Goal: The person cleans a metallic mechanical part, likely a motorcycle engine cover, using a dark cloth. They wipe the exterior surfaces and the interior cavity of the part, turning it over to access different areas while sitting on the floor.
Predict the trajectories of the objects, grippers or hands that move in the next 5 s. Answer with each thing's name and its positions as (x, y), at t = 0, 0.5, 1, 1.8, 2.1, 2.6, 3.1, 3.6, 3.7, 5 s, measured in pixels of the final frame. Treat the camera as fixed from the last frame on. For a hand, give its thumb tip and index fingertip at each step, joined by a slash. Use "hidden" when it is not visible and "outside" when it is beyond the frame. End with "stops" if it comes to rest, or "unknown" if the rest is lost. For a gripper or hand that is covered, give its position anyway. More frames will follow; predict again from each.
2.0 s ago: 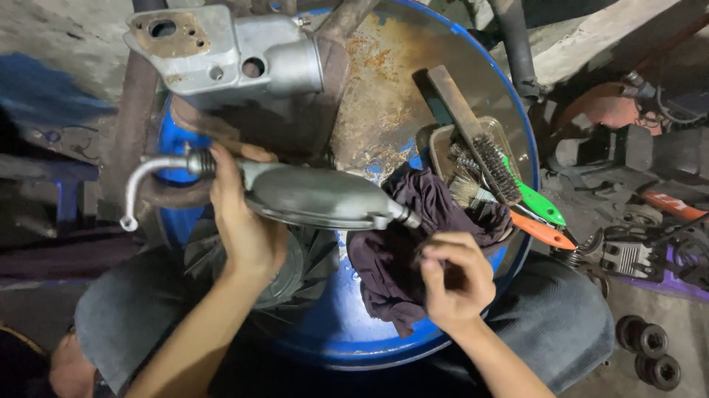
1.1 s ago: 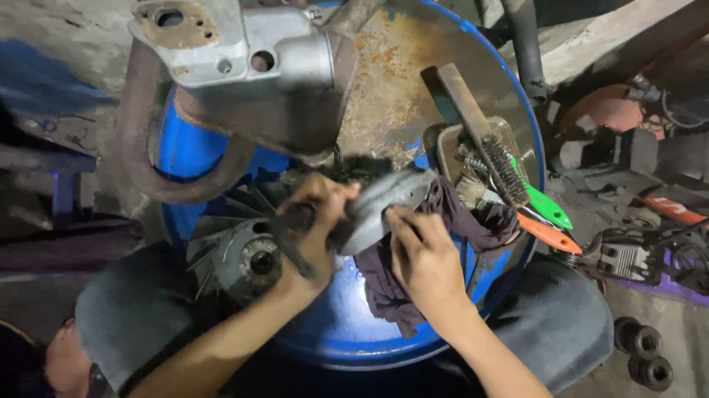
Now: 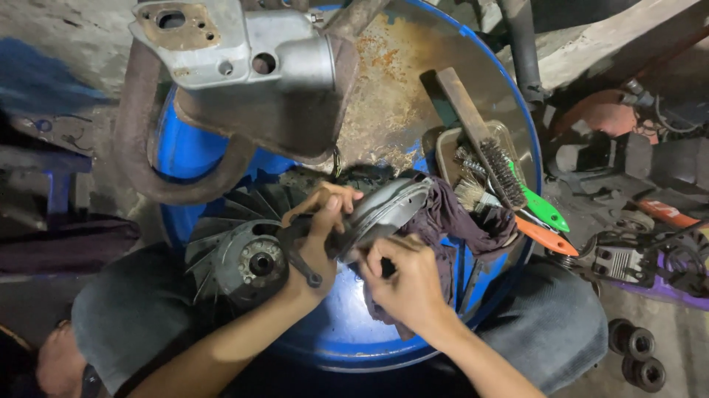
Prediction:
small dark scrubbing piece: (384, 263) (390, 222) (388, 232) (372, 221) (369, 228) (375, 226) (379, 233) (393, 222) (392, 226) (385, 204)
left hand: (338, 198)/(343, 220) (339, 192)/(337, 230) (337, 189)/(340, 225) (332, 188)/(336, 218) (333, 189)/(334, 221) (333, 184)/(332, 214) (343, 201)/(333, 232) (344, 205)/(337, 233) (341, 204)/(339, 231) (319, 200)/(315, 195)
right hand: (360, 255)/(374, 280) (395, 213)/(399, 214) (369, 228)/(367, 227) (368, 230)/(365, 223) (361, 240)/(354, 232) (373, 240)/(361, 231) (361, 232)/(374, 239) (385, 224)/(389, 221) (378, 224)/(382, 223) (382, 218)/(375, 208)

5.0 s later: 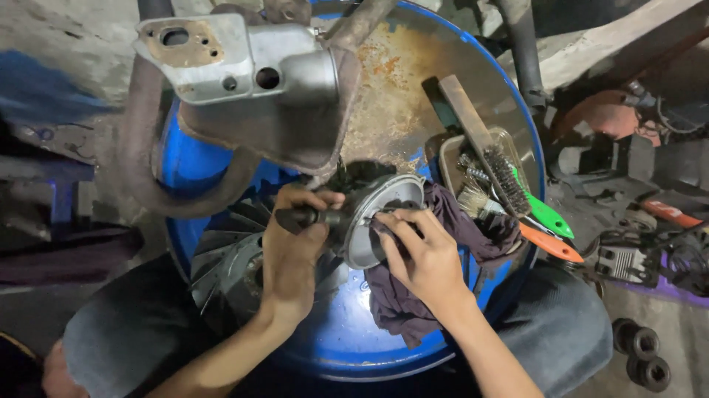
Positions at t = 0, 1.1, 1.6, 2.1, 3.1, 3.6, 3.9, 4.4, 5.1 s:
left hand: (324, 215)/(320, 208) (312, 262)/(302, 185) (301, 271)/(300, 189) (299, 269)/(298, 193) (313, 268)/(298, 197) (291, 253)/(298, 189) (285, 243)/(294, 188) (307, 244)/(304, 199) (320, 247)/(304, 205)
right hand: (387, 229)/(380, 219) (393, 214)/(391, 216) (382, 218)/(388, 217) (386, 216)/(387, 214) (378, 226)/(387, 224) (395, 230)/(378, 217) (394, 234)/(378, 222) (380, 239)/(381, 221) (380, 235)/(378, 234)

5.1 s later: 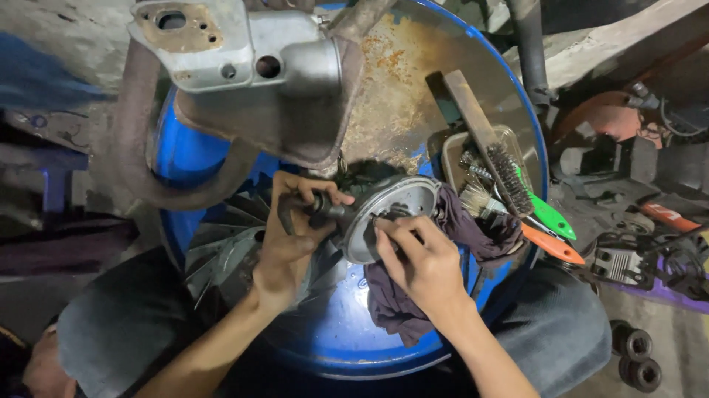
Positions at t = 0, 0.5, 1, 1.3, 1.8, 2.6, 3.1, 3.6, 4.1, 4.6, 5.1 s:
round silver engine cover with lever arm: (387, 217) (390, 217) (388, 217) (393, 218) (389, 221) (384, 229) (391, 232) stops
small dark scrubbing piece: (388, 218) (401, 233) (398, 231) (405, 236) (414, 218) (422, 239) (435, 232) (426, 239) (398, 266) (394, 277) (390, 289)
left hand: (318, 243)/(302, 199) (335, 259)/(321, 210) (345, 265)/(328, 220) (347, 269)/(331, 223) (341, 276)/(331, 226) (357, 295)/(336, 238) (376, 321)/(346, 253) (384, 328)/(350, 258) (380, 331)/(348, 255) (378, 314)/(344, 251) (378, 315)/(346, 252)
right hand: (380, 232)/(377, 230) (380, 222)/(386, 225) (386, 223)/(390, 226) (379, 225)/(385, 225) (412, 216)/(417, 206) (416, 236)/(421, 234) (426, 225)/(435, 218) (416, 228)/(426, 232) (386, 263)/(385, 251) (374, 278)/(372, 273) (370, 286)/(369, 284)

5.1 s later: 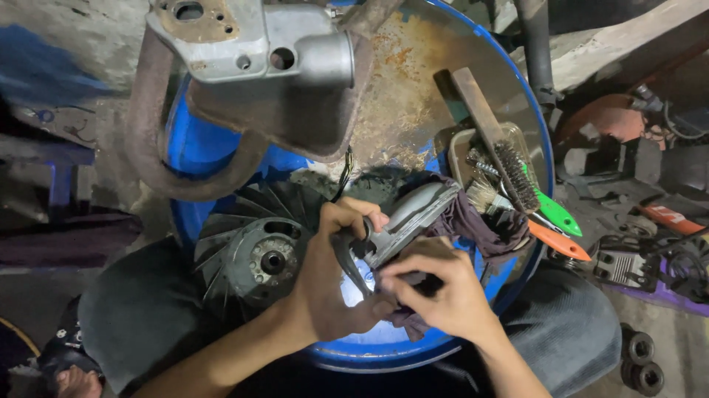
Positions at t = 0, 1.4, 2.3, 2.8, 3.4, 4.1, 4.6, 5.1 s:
round silver engine cover with lever arm: (411, 219) (417, 225) (429, 230) (406, 222) (405, 221) (409, 220) (405, 217) (411, 225)
small dark scrubbing piece: (401, 280) (384, 267) (407, 271) (490, 241) (462, 221) (440, 222) (440, 214) (441, 215)
left hand: (394, 300)/(361, 239) (374, 299)/(355, 241) (389, 319)/(373, 250) (354, 278)/(345, 298) (359, 295)/(339, 308) (382, 308)/(349, 320) (376, 298)/(356, 309) (413, 341)/(379, 339)
right hand: (381, 277)/(380, 275) (377, 264)/(377, 265) (384, 264)/(382, 252) (512, 232)/(513, 227) (450, 220)/(455, 209) (427, 211)/(440, 212) (431, 205)/(432, 212) (426, 204)/(435, 217)

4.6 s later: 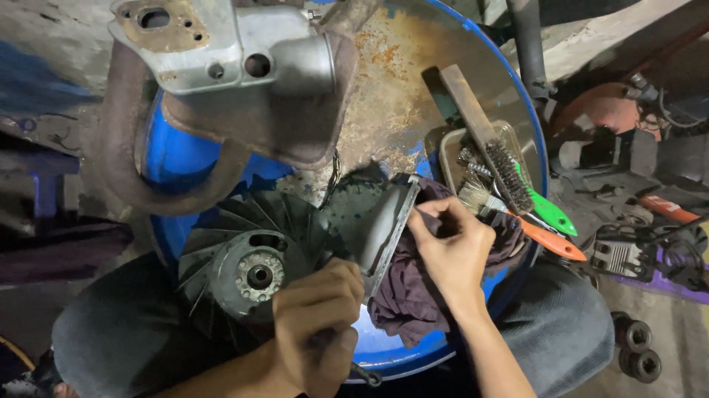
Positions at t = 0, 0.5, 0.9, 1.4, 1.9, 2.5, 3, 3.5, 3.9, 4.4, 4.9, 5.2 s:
round silver engine cover with lever arm: (387, 238) (396, 243) (400, 244) (387, 236) (389, 233) (384, 235) (386, 238) (374, 229) (400, 246) (394, 248) (379, 267) (378, 266)
small dark scrubbing piece: (430, 221) (431, 223) (431, 216) (431, 219) (411, 218) (403, 224) (400, 268) (395, 277) (466, 261) (454, 217) (418, 230) (427, 235)
left hand: (355, 332)/(339, 335) (397, 372)/(365, 364) (392, 362)/(359, 366) (353, 327)/(341, 337) (366, 332)/(340, 341) (352, 333)/(340, 336) (354, 328)/(341, 340) (349, 335)/(326, 300) (398, 293)/(375, 199) (390, 266)/(364, 231) (401, 262)/(365, 249) (404, 260)/(364, 245)
right hand: (420, 211)/(421, 219) (415, 211)/(425, 224) (410, 208)/(420, 221) (415, 203)/(430, 208) (399, 224)/(403, 221) (398, 239)/(396, 234) (388, 266)/(393, 274) (373, 283)/(382, 270) (449, 266)/(437, 252) (457, 220)/(459, 210) (424, 246)/(414, 232) (423, 237)/(425, 237)

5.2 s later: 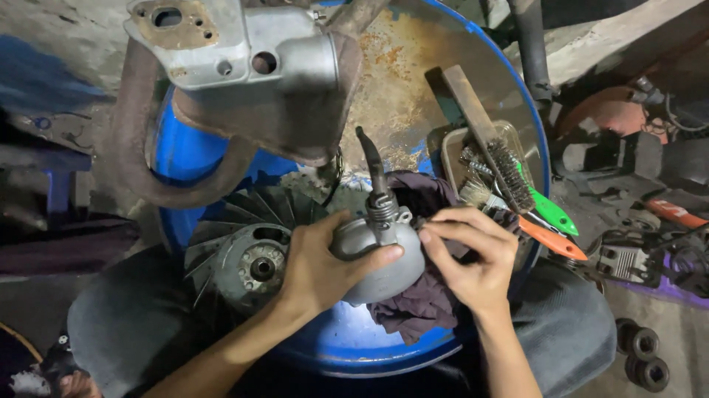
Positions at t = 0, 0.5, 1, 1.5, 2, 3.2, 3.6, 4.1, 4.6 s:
round silver engine cover with lever arm: (378, 258) (374, 244) (374, 249) (352, 234) (367, 249) (325, 241) (320, 239) (331, 244) (334, 238)
small dark scrubbing piece: (427, 229) (434, 264) (439, 249) (412, 262) (440, 244) (340, 252) (323, 273) (325, 252) (316, 264)
left hand: (403, 251)/(364, 238) (390, 234)/(354, 232) (379, 218)/(357, 231) (324, 220)/(319, 198) (312, 256)/(345, 233) (270, 209)/(329, 154) (291, 218)/(326, 154) (311, 210)/(341, 158) (310, 204)/(342, 220)
right hand: (423, 230)/(424, 230) (423, 259)/(420, 261) (436, 251)/(435, 254) (412, 274)/(426, 265) (440, 249)/(436, 217) (346, 298)/(341, 295) (338, 349)/(318, 305) (319, 308)/(313, 238) (317, 324)/(300, 288)

